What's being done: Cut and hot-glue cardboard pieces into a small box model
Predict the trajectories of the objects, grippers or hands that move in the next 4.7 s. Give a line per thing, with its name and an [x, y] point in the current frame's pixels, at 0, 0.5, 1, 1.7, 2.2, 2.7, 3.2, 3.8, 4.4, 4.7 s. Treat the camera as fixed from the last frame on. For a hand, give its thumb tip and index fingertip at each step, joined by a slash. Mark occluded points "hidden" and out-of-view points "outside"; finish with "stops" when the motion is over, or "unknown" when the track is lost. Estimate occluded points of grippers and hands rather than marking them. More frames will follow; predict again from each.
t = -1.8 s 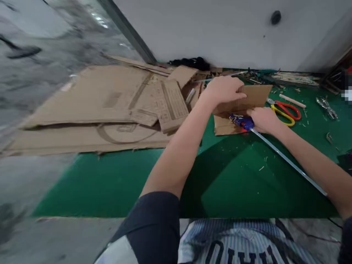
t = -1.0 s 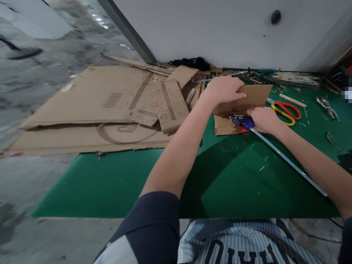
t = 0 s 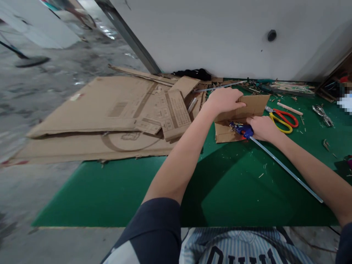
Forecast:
blue hot glue gun: [245, 131] [245, 129] [245, 128] [245, 127] [245, 129] [245, 129] [252, 129] [253, 129] stops
right hand: [249, 131]/[249, 125] [249, 130]/[249, 124] [248, 129]/[248, 124] [247, 127]/[248, 123] [249, 130]/[248, 123] [248, 129]/[248, 124] [253, 128]/[255, 124] [252, 128]/[252, 123] [253, 128]/[253, 122] [255, 127]/[256, 123]

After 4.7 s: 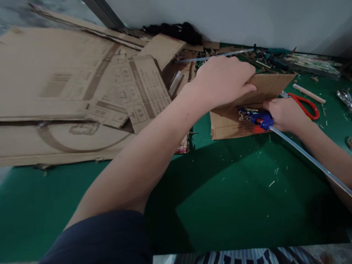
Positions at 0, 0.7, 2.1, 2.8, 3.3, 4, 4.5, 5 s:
blue hot glue gun: [263, 120] [251, 122] [233, 126] [232, 128] [237, 125] [266, 131] [322, 106] [322, 102]
right hand: [263, 119]/[265, 113] [254, 123]/[253, 111] [241, 121]/[240, 114] [241, 121]/[239, 116] [245, 120]/[244, 114] [267, 125]/[267, 120] [315, 116]/[327, 100] [319, 111]/[331, 97]

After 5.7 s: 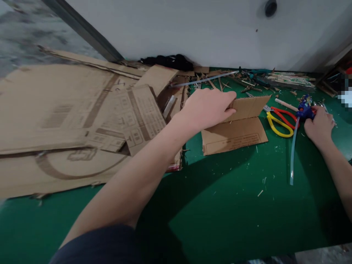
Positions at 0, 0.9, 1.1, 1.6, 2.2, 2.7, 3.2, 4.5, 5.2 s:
L-shaped brown cardboard assembly: [235, 122] [235, 123] [236, 123] [236, 122] [247, 72] [233, 83] [237, 82] [236, 79] [241, 77]
left hand: [232, 110]/[226, 107] [233, 113]/[227, 110] [230, 112]/[226, 108] [232, 113]/[228, 108] [220, 76]/[213, 73] [217, 106]/[210, 97] [221, 107]/[215, 98] [222, 111]/[218, 99] [226, 117]/[223, 97]
right hand: [307, 120]/[311, 110] [308, 121]/[312, 107] [308, 121]/[311, 107] [311, 119]/[312, 106] [290, 117]/[296, 98] [251, 120]/[255, 104] [251, 126]/[255, 128] [258, 121]/[256, 119] [243, 111]/[235, 92]

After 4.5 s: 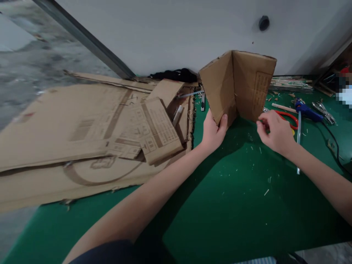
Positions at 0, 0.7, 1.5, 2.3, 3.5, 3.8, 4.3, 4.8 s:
L-shaped brown cardboard assembly: [237, 86] [241, 84] [243, 83] [241, 83] [242, 84] [243, 84] [246, 82] [242, 83]
left hand: [226, 115]/[221, 105] [229, 120]/[226, 103] [230, 123]/[228, 103] [228, 121]/[222, 103] [227, 121]/[220, 103] [227, 121]/[223, 103] stops
right hand: [259, 122]/[258, 121] [244, 114]/[237, 97] [243, 115]/[235, 99] [243, 116]/[238, 98] [247, 120]/[247, 118] [249, 121]/[241, 105] [248, 109]/[238, 92] [253, 100]/[252, 98]

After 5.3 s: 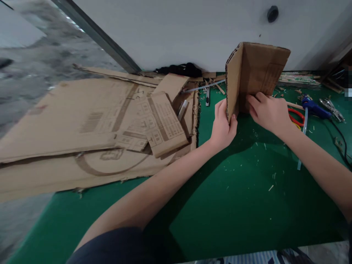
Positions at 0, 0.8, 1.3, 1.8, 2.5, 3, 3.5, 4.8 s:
right hand: [252, 105]/[248, 99] [262, 98]/[259, 94] [253, 111]/[244, 100] [256, 107]/[250, 105] [258, 101]/[257, 101] [265, 93]/[267, 72] [266, 93]/[275, 62] [250, 111]/[243, 103]

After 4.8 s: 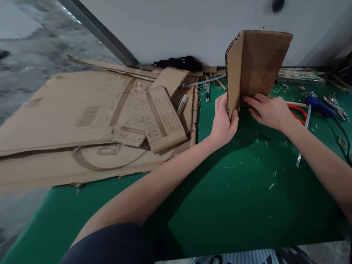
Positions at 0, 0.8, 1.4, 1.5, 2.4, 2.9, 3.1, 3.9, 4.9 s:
right hand: [252, 108]/[244, 99] [251, 99]/[244, 93] [248, 103]/[243, 99] [247, 104]/[242, 101] [265, 112]/[282, 117] [256, 89]/[255, 83] [255, 93]/[253, 90] [255, 93]/[253, 94] [257, 94]/[254, 93]

